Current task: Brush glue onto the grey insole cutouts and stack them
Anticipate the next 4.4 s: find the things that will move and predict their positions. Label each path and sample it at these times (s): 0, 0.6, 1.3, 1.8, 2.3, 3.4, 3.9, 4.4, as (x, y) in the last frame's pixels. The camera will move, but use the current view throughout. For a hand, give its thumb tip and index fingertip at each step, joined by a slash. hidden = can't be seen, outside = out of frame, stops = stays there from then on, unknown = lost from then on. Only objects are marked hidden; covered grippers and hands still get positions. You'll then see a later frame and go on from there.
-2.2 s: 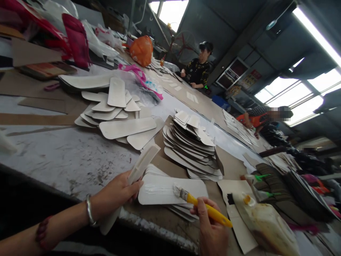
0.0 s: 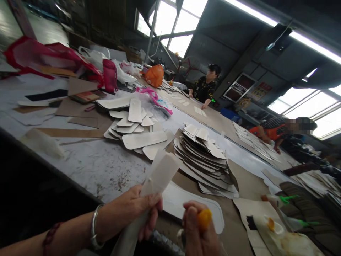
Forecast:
yellow-handled glue brush: (196, 224) (180, 241) (181, 255) outside outside (190, 205) (173, 186) (196, 203)
bunch of pale fabric strips: (147, 201) (145, 219) (134, 234) (128, 227) (134, 244) (133, 201) (138, 196) (140, 192)
single pale fabric strip: hidden (166, 208) (167, 230) outside outside (187, 222) (180, 204) (186, 209)
left hand: (167, 194)/(162, 211) (163, 219)/(165, 237) (154, 247)/outside (142, 246)/(141, 245) outside (158, 182)/(153, 191) (158, 184)/(153, 193) (160, 188)/(158, 187)
right hand: (185, 206)/(181, 206) (175, 214)/(168, 226) (186, 219)/(185, 225) (181, 242)/outside outside (177, 206)/(184, 218) (166, 193)/(173, 198) (189, 207)/(195, 214)

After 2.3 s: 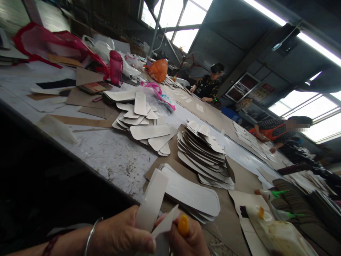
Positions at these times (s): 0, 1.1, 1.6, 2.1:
yellow-handled glue brush: (183, 228) (192, 188) (177, 173) (196, 188)
bunch of pale fabric strips: (148, 212) (142, 182) (146, 179) (148, 176)
single pale fabric strip: (164, 226) (189, 201) (183, 188) (188, 193)
left hand: (159, 243)/(161, 245) (164, 168)/(159, 176) (164, 171)/(158, 178) (166, 174)/(163, 174)
right hand: (166, 222)/(162, 232) (181, 189)/(187, 198) (170, 179)/(177, 183) (190, 192)/(195, 198)

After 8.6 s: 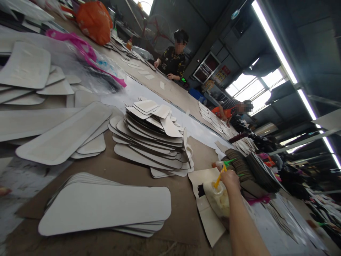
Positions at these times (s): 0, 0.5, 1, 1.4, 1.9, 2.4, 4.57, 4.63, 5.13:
yellow-handled glue brush: (221, 175) (230, 180) (108, 219) (149, 224) (163, 245) (148, 251) outside outside outside
right hand: (220, 172)/(224, 174) (232, 160)/(219, 167) (120, 202)/(115, 207) (149, 209)/(151, 212) (155, 228)/(154, 223) (140, 238)/(139, 231) outside outside (69, 249)/(80, 241)

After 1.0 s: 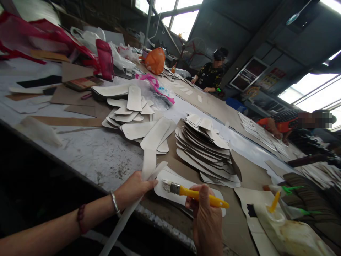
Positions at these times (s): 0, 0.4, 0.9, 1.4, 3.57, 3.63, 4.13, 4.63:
yellow-handled glue brush: (194, 194) (218, 210) (232, 228) (223, 225) (187, 227) (178, 213) (177, 232) (194, 194)
bunch of pale fabric strips: (140, 185) (141, 185) (145, 183) (142, 187) (128, 196) (128, 198) (136, 220) (132, 191)
single pale fabric strip: hidden hidden hidden hidden (144, 181) (144, 185) (163, 217) (189, 212)
left hand: (160, 180)/(158, 182) (158, 182)/(156, 187) (160, 186)/(151, 195) (158, 185)/(148, 194) (154, 189)/(145, 194) (155, 195)/(145, 201) (147, 240)/(148, 249) (155, 181)/(148, 186)
right hand: (204, 185)/(194, 190) (219, 198)/(216, 204) (223, 214)/(221, 211) (214, 215)/(213, 210) (180, 196)/(173, 203) (172, 195)/(168, 199) (184, 200)/(179, 201) (181, 196)/(188, 206)

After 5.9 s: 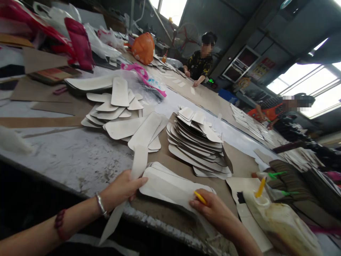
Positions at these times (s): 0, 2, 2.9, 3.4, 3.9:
yellow-handled glue brush: (201, 198) (204, 189) (226, 217) (225, 229) (224, 250)
bunch of pale fabric strips: (131, 185) (132, 191) (121, 188) (112, 198) (105, 206)
grey insole cutout: (176, 190) (174, 191) (171, 191) (168, 199) (166, 204)
single pale fabric strip: (176, 193) (172, 191) (170, 190) (168, 196) (166, 202)
left hand: (149, 178)/(143, 185) (154, 189)/(135, 201) (143, 184)/(122, 200) (139, 192)/(115, 211) (134, 197)/(110, 213)
right hand: (190, 200)/(195, 206) (201, 188)/(203, 191) (213, 193)/(212, 206) (212, 203)/(204, 204) (214, 213)/(211, 219)

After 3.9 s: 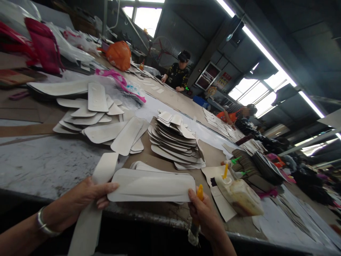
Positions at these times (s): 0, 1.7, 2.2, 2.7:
yellow-handled glue brush: (197, 213) hidden (189, 231) (182, 181)
bunch of pale fabric strips: (97, 196) (84, 224) (87, 226) hidden
grey insole cutout: (151, 186) (149, 195) (148, 199) (152, 184)
single pale fabric strip: (151, 187) (149, 195) (148, 199) (152, 184)
left hand: (124, 184)/(102, 202) (120, 191)/(122, 191) (122, 198)/(119, 204) unknown

